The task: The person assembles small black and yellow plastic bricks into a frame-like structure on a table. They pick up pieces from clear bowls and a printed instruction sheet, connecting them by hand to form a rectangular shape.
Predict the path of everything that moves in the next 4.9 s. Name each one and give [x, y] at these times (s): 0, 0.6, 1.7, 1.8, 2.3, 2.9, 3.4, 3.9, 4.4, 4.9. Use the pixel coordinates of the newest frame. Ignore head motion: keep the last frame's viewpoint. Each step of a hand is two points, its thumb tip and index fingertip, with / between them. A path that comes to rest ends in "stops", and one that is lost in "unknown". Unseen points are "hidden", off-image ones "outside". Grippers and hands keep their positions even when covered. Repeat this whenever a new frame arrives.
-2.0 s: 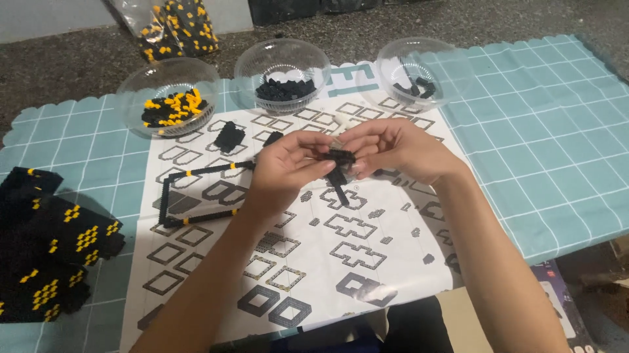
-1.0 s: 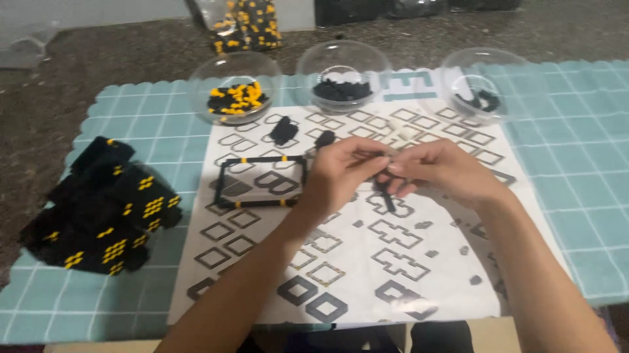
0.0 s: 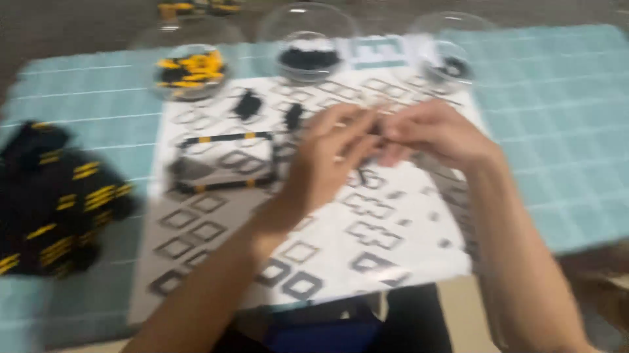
black U-shaped brick frame: [370, 157] [403, 131] [409, 137] [409, 137] [409, 137] [409, 137] [409, 137] [397, 136] [408, 128] [403, 129]
narrow black brick strip: hidden [430, 86] [424, 96] [423, 95] [422, 99] [418, 102] [386, 138] [278, 123] [266, 125] [266, 125]
small black brick cluster: [294, 117] [294, 117] [294, 117] [294, 117] [274, 109] [236, 117] stops
left hand: [370, 139]/[379, 107] [374, 160]/[376, 129] [342, 131]/[339, 110] [312, 117]/[308, 93] [272, 114]/[278, 103] [225, 128]/[240, 109] [387, 141]/[389, 128] [271, 102]/[274, 100] [358, 146]/[360, 135] [357, 148]/[361, 141]
right hand: [390, 134]/[388, 146] [446, 93]/[420, 95] [441, 97]/[419, 107] [439, 96]/[419, 110] [436, 96]/[413, 112] [431, 103]/[410, 116] [398, 136]/[394, 141] [385, 144]/[383, 116] [399, 141]/[395, 115] [401, 138]/[396, 118]

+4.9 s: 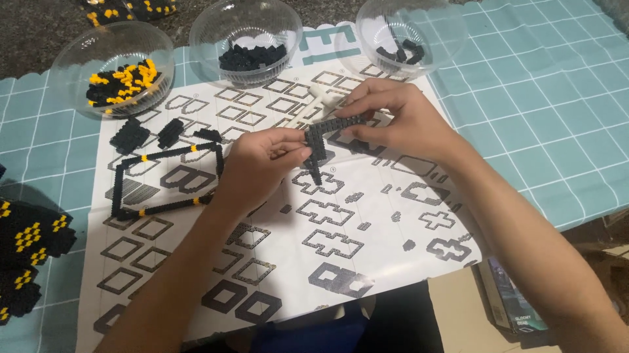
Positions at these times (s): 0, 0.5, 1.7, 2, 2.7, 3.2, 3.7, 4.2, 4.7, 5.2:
black U-shaped brick frame: [328, 131] [331, 133] [350, 107] [349, 106] [350, 100] [341, 119] [344, 84] [354, 69] [342, 59] [351, 57]
left hand: [301, 151]/[308, 142] [300, 153]/[303, 140] [323, 158]/[315, 137] [316, 159]/[315, 137] [313, 151]/[321, 139] [321, 148]/[321, 134] [318, 139]/[309, 115] [304, 130]/[303, 130] [229, 33]/[244, 32] [226, 37]/[245, 41]
right hand: [346, 136]/[337, 115] [350, 136]/[338, 113] [364, 102]/[352, 91] [371, 102]/[354, 87] [377, 94]/[356, 79] [353, 121]/[342, 108] [331, 133]/[327, 122] [336, 122]/[345, 131] [329, 124]/[325, 131] [339, 114]/[332, 116]

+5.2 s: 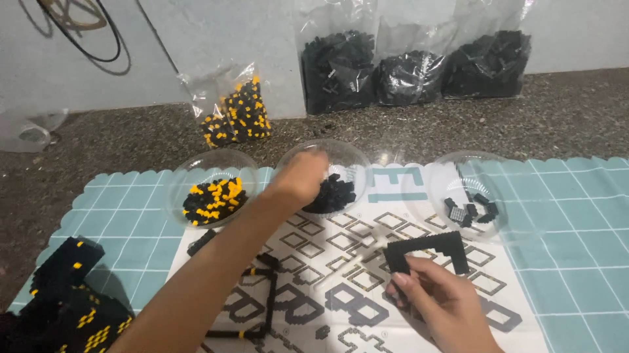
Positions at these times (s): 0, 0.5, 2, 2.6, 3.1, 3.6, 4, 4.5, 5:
black U-shaped brick frame: [425, 248] [436, 239] [456, 222] [460, 235] [416, 232] [417, 237] [423, 235] [436, 234] [433, 234]
tiny black brick: hidden hidden hidden [382, 269] [372, 261] [374, 272] [377, 275] [386, 283] [387, 284]
left hand: [306, 175]/[321, 177] [313, 172]/[327, 172] [346, 189]/[344, 175] [385, 279]/[380, 259] [364, 266]/[369, 251] [372, 279]/[371, 260] [377, 286]/[366, 264] [386, 293]/[368, 277] [388, 294]/[372, 280]
right hand: [402, 276]/[394, 273] [411, 276]/[407, 255] [422, 264]/[422, 240] [414, 263]/[415, 248] [382, 261]/[379, 247] [383, 268]/[382, 251] [389, 264]/[387, 248] [401, 256]/[396, 244] [399, 260]/[398, 246]

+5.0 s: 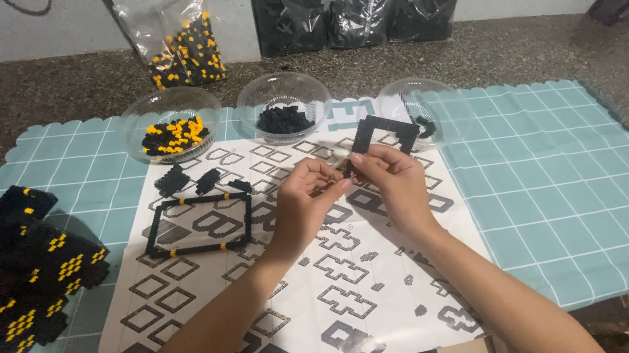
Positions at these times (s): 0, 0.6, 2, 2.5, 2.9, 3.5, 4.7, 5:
black U-shaped brick frame: [381, 130] [378, 132] [361, 173] stops
small white plastic hammer: [343, 156] [343, 156] [338, 178] [332, 176] [339, 199] [339, 195] [330, 197] [335, 194]
left hand: [348, 182]/[334, 176] [350, 186]/[337, 175] [311, 223]/[314, 191] [306, 221]/[310, 188] [313, 233]/[323, 203] [314, 233]/[321, 200] [303, 231]/[318, 197] [302, 230]/[318, 197]
right hand: [355, 159]/[354, 152] [346, 160]/[347, 153] [367, 169]/[361, 159] stops

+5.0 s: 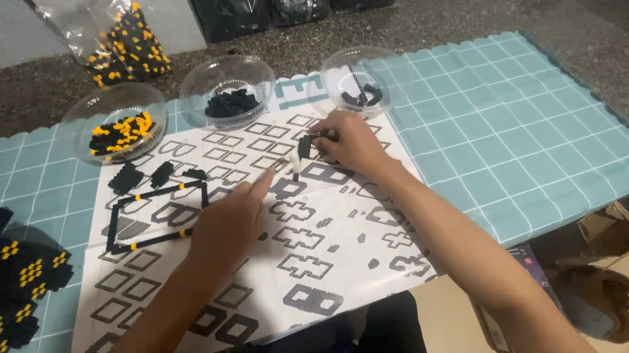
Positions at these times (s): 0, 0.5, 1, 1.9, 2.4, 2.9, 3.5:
black U-shaped brick frame: [308, 144] [302, 151] [305, 156] [309, 164] [322, 162] stops
small white plastic hammer: [284, 167] [275, 158] hidden hidden [275, 136] hidden hidden
small black brick piece: hidden hidden hidden hidden [364, 48] [380, 51] hidden
left hand: [256, 204]/[268, 172] [258, 169]/[253, 154] [293, 137]/[293, 125] [355, 87]/[377, 89] [365, 63]/[376, 47] [382, 65]/[382, 22] [348, 26]/outside
right hand: [315, 140]/[310, 129] [311, 142]/[304, 137] [308, 148]/[302, 139] [316, 147]/[326, 155] [328, 112]/[317, 108] [383, 52]/[386, 49] [385, 57]/[386, 56]

